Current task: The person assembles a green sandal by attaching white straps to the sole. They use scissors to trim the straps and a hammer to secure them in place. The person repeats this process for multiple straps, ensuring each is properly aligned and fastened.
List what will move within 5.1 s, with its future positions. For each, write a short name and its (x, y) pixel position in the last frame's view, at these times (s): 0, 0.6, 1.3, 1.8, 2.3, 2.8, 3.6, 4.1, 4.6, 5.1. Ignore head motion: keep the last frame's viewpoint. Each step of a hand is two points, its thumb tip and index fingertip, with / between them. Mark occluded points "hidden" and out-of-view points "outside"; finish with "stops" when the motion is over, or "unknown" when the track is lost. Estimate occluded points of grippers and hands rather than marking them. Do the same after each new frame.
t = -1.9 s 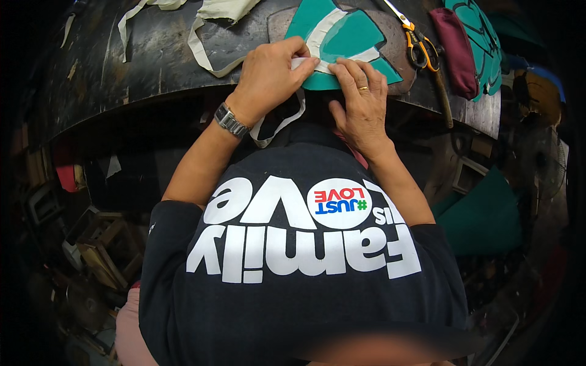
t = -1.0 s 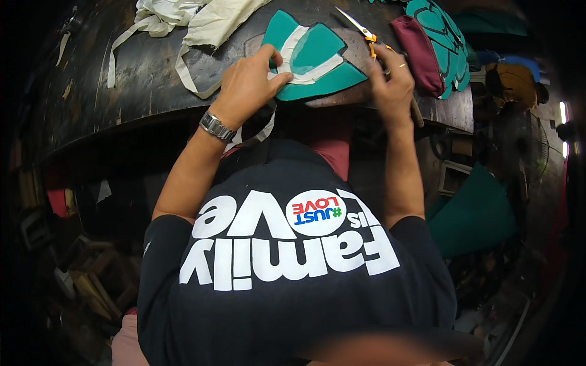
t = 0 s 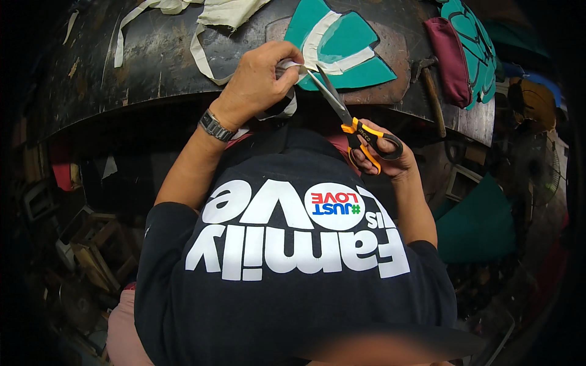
orange and black scissors: (353, 126) (351, 118) (352, 111) (384, 4) (392, 10) stops
wooden-handled hammer: (432, 91) (432, 91) (432, 91) (430, 85) (428, 82) (349, 76) (374, 77) (399, 83) (404, 70) (366, 51)
long white fabric strap: (286, 108) (286, 109) (287, 109) (209, 68) (211, 63) (209, 58) (209, 57) (209, 57) (207, 56) (210, 60)
left hand: (293, 68)/(298, 58) (295, 67)/(298, 58) (289, 72)/(292, 64) (280, 92)/(297, 76) (301, 68)/(307, 38) (298, 73)/(306, 39) (300, 75)/(304, 40) (298, 83)/(306, 45) (298, 83)/(306, 46) (300, 85)/(305, 41)
right hand: (386, 142)/(349, 123) (383, 129)/(348, 117) (366, 131)/(358, 107) (390, 10)/(392, 9) (428, 109)/(434, 85) (348, 98)/(349, 72) (375, 101)/(382, 77) (383, 112)/(393, 85) (401, 91)/(413, 64) (360, 82)/(368, 51)

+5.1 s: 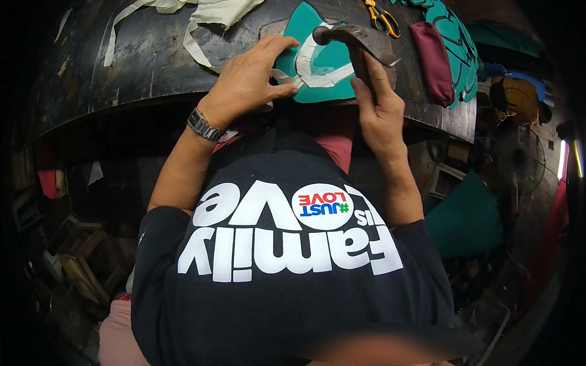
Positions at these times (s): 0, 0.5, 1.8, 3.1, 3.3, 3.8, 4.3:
green sandal upper: (325, 57) (326, 55) (330, 46) outside stops
green sandal upper: hidden hidden hidden hidden hidden (460, 37) (485, 39)
wooden-handled hammer: (357, 53) (356, 24) (409, 93) stops
long white fabric strap: (203, 60) (202, 58) (195, 46) (201, 47) (202, 44) (200, 39) (203, 37)
left hand: (291, 87)/(298, 43) (292, 86)/(300, 63) (265, 43)/(271, 40) (263, 71)/(271, 61) (260, 74)/(267, 63) (251, 81)/(257, 72) (256, 73)/(258, 67)
right hand: (350, 82)/(358, 54) (352, 43)/(362, 17) (326, 83)/(310, 67) (456, 42)/(461, 41) (458, 44)/(467, 43) (455, 43)/(467, 46) (485, 57)/(488, 52)

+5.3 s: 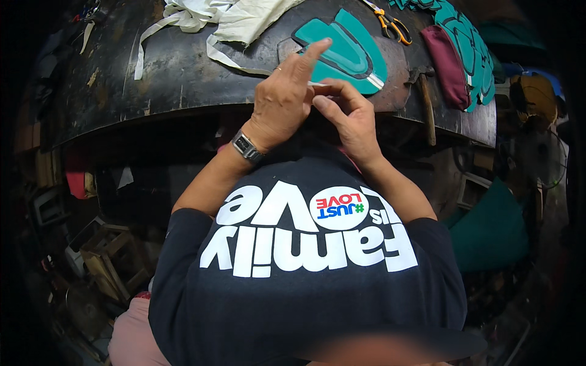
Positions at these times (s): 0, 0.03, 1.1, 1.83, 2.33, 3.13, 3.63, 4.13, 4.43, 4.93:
orange and black scissors: (387, 20) (387, 20) (384, 18) (382, 18) (411, 25) (346, 121) (344, 114) (384, 8) stops
long white fabric strap: (240, 67) (240, 67) (242, 72) (237, 72) (232, 71) (242, 76) (248, 89) (228, 87) (222, 79) (355, 174)
left hand: (309, 82)/(325, 40) (311, 84)/(330, 44) (336, 101)/(335, 97) (325, 88)/(325, 89) (315, 83)/(319, 84) (294, 98)/(297, 96) (294, 150)/(295, 146) (248, 136)/(247, 124) (300, 85)/(299, 77) (322, 96)/(326, 77)
right hand: (320, 103)/(320, 89) (319, 100)/(318, 88) (392, 27)/(399, 21) (396, 37)/(401, 28) (416, 43)/(411, 38) (361, 145)/(370, 131) (371, 126)/(373, 114) (382, 15)/(389, 6) (311, 101)/(301, 83) (441, 126)/(438, 118)

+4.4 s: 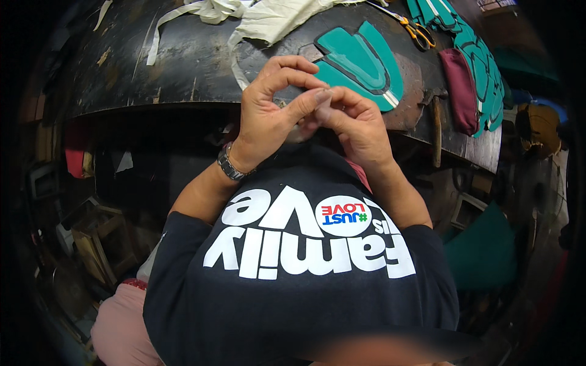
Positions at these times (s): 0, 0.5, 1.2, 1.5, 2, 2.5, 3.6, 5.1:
long white fabric strap: (241, 78) (363, 191) (337, 146) (331, 142) (365, 115) (364, 115) (374, 120) (391, 125)
left hand: (320, 95)/(320, 87) (336, 106)/(343, 88) (333, 98)/(333, 73) (337, 102)/(341, 65) (337, 104)/(348, 70) (343, 105)/(357, 76) (344, 107)/(354, 77) (357, 117)/(372, 91)
right hand: (329, 113)/(320, 92) (452, 154)/(450, 146) (343, 61)/(348, 67) (345, 66)/(347, 62) (370, 87)/(371, 76) (369, 87)/(372, 78) (382, 94)/(381, 75) (385, 98)/(389, 86)

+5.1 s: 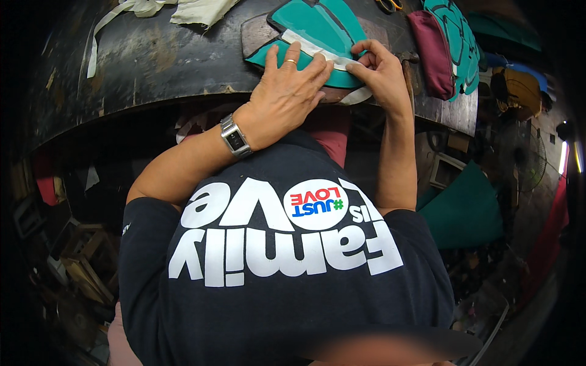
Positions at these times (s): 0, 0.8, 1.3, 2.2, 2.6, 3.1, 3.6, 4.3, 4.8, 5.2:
green sandal upper: (316, 41) (314, 39) (321, 35) (325, 52) (314, 60) (319, 55) (315, 55) (321, 56) stops
orange and black scissors: (388, 5) (388, 5) (388, 5) (388, 5) (388, 5) outside (365, 65) (324, 115) (321, 123) (319, 119)
long white fabric strap: (357, 95) (352, 98) (353, 97) (263, 106) (295, 91) (283, 80) (280, 81) (276, 78) stops
left hand: (317, 91)/(332, 60) (317, 88)/(325, 50) (323, 81)/(322, 48) (286, 31)/(301, 26) (289, 29)/(308, 24) (291, 87)/(288, 61) (293, 89)/(273, 56) (287, 85)/(267, 63) (284, 83)/(269, 78) (278, 85)/(265, 84)
right hand: (348, 66)/(351, 53) (339, 59)/(356, 54) (338, 57)/(356, 52) (268, 86)/(268, 80) (335, 54)/(324, 38) (383, 2)/outside (368, 96)/(355, 80) (353, 129)/(327, 141) (347, 137)/(322, 140) (340, 133)/(324, 140)

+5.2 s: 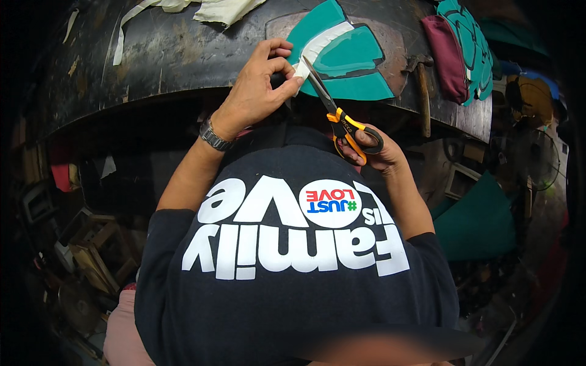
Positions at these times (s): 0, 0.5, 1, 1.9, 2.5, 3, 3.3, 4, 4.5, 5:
orange and black scissors: (338, 116) (336, 118) (342, 107) (330, 118) (332, 105) (386, 9) (404, 25) stops
long white fabric strap: (299, 73) (297, 75) (305, 93) (287, 87) (280, 83) (358, 77) (359, 68) (355, 69) (336, 70) (339, 71)
left hand: (299, 82)/(287, 81) (298, 81)/(285, 80) (306, 92)/(304, 86) (292, 79)/(295, 79) (284, 77)/(288, 77) (357, 80)/(364, 59) (363, 66)/(371, 43) (362, 66)/(366, 46) (326, 75)/(331, 54) (327, 76)/(331, 56)
right hand: (358, 130)/(342, 139) (358, 130)/(338, 138) (350, 137)/(343, 128) (340, 151)/(343, 136) (343, 132)/(350, 120) (385, 6)/(393, 8) (385, 45)/(389, 34) (373, 80)/(368, 62) (373, 83)/(366, 65) (375, 83)/(361, 67)

